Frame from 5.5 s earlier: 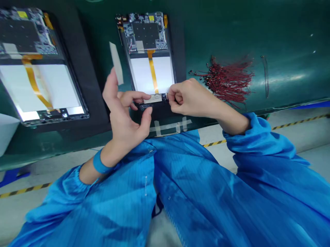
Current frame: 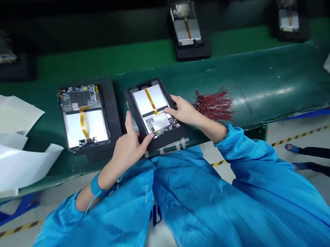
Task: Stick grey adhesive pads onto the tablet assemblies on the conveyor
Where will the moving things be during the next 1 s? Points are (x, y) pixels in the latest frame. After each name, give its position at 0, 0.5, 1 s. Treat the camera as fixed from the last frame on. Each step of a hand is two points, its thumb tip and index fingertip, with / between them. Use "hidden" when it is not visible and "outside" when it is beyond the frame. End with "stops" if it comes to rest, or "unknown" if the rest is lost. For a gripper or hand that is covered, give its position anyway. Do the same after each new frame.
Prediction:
open tablet assembly with black foam tray: (154, 110) (159, 105) (149, 105)
grey adhesive pad strip: (129, 112) (114, 109) (114, 103)
left hand: (152, 134)/(126, 113) (145, 144)/(113, 111) (150, 131)/(116, 106)
right hand: (166, 110)/(164, 101) (169, 100)/(163, 85) (118, 76)/(110, 74)

